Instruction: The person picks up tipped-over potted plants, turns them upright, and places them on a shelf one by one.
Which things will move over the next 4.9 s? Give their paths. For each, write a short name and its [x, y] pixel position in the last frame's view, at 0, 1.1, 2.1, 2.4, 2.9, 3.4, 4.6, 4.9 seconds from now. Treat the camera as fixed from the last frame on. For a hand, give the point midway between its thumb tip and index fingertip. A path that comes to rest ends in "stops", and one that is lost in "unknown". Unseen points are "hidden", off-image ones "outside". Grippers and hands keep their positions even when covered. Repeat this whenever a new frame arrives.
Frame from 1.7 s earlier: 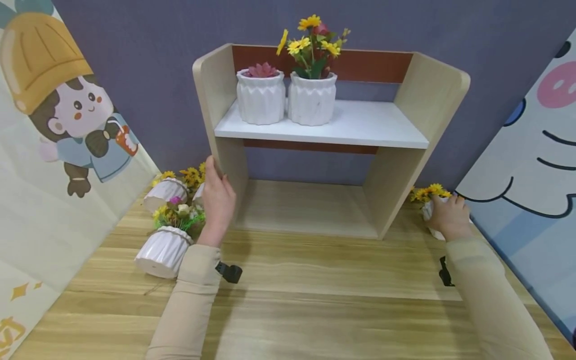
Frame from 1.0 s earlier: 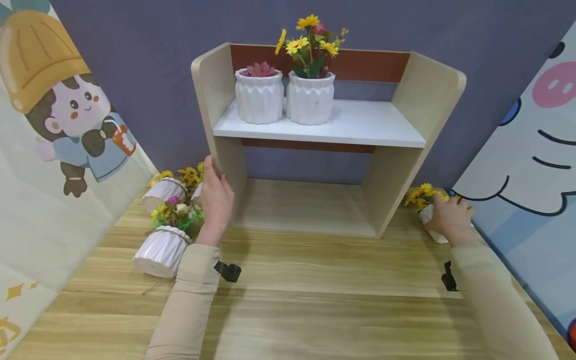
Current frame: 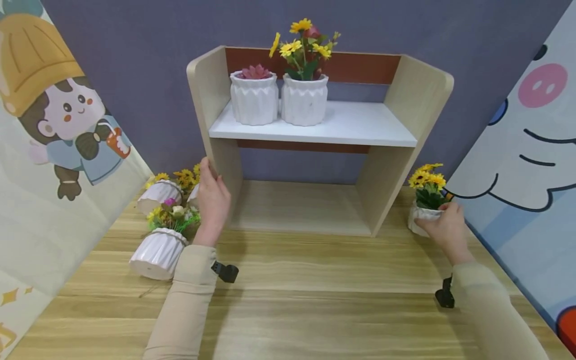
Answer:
white ribbed pot of sunflowers: [426, 208] [433, 211] [431, 212] [432, 214] [440, 217] [437, 209] [403, 187] [398, 157]
right hand: [435, 215] [443, 208] [436, 213] [439, 213] [446, 222] [442, 215] [407, 188] [402, 164]

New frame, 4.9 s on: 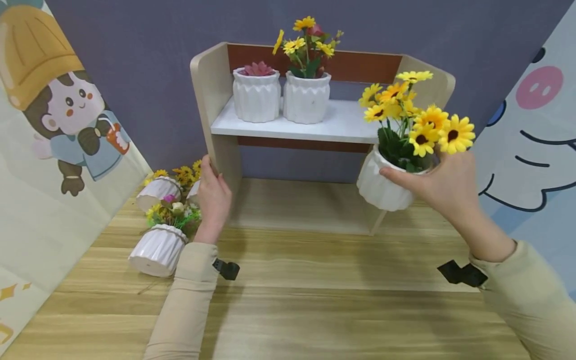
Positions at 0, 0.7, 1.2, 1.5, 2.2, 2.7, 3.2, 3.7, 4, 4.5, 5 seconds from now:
white ribbed pot of sunflowers: [400, 155] [395, 98] [379, 86] [376, 84] stops
left hand: [215, 164] [216, 164] [215, 165] [215, 165] [215, 165] [215, 165] [215, 165] [216, 167] [216, 168] [204, 169] [183, 192]
right hand: [404, 162] [397, 98] [379, 89] [376, 88] [371, 80] [374, 75] [378, 74] [388, 97] [394, 118] [420, 129] [417, 138]

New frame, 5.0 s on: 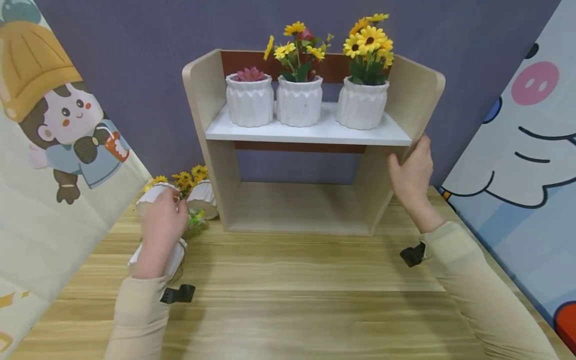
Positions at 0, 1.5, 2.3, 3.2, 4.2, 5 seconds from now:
white twine-tied pot of multicolored flowers: [176, 243] [163, 237] [170, 232] [178, 228] [182, 232] [210, 230]
left hand: [179, 198] [166, 240] [170, 238] [176, 230] [184, 235] [212, 238]

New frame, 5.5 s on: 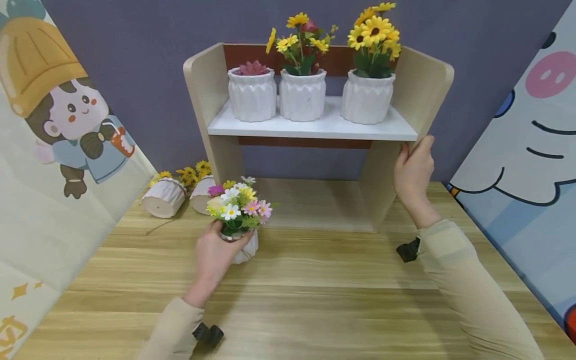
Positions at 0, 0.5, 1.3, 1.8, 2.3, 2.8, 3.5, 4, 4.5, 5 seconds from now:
white twine-tied pot of multicolored flowers: [237, 227] [271, 215] [302, 206] [315, 198] [329, 192] [341, 188] stops
left hand: [243, 232] [274, 219] [303, 206] [316, 197] [331, 190] [341, 188] [342, 191] [336, 203] [313, 217] [292, 225]

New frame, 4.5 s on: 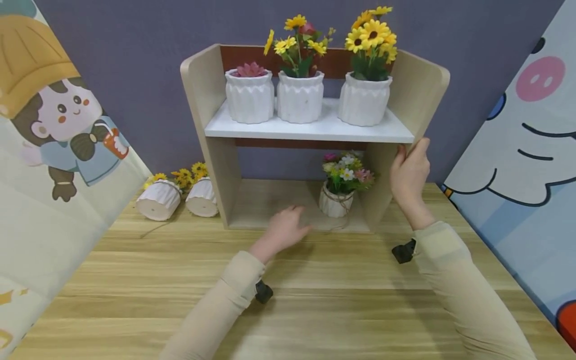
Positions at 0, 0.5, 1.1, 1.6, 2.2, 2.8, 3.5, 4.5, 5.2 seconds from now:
white twine-tied pot of sunflowers: [202, 187] [202, 187] [202, 187] [202, 187] [202, 187] [206, 185] [204, 187] [193, 190] [192, 196]
left hand: [310, 218] [290, 227] [258, 228] [221, 220] [207, 196] [207, 184] [210, 180] [195, 190] [191, 198]

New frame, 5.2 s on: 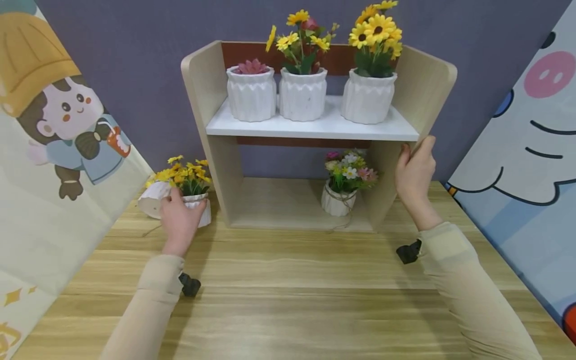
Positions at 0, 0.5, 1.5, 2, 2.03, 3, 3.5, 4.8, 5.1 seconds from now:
white twine-tied pot of sunflowers: [193, 195] [194, 202] [194, 213] [194, 211] [194, 211] [199, 215] [206, 222] [248, 223] [259, 215]
left hand: [193, 197] [195, 209] [189, 224] [189, 217] [189, 217] [195, 217] [201, 222] [247, 224] [257, 215]

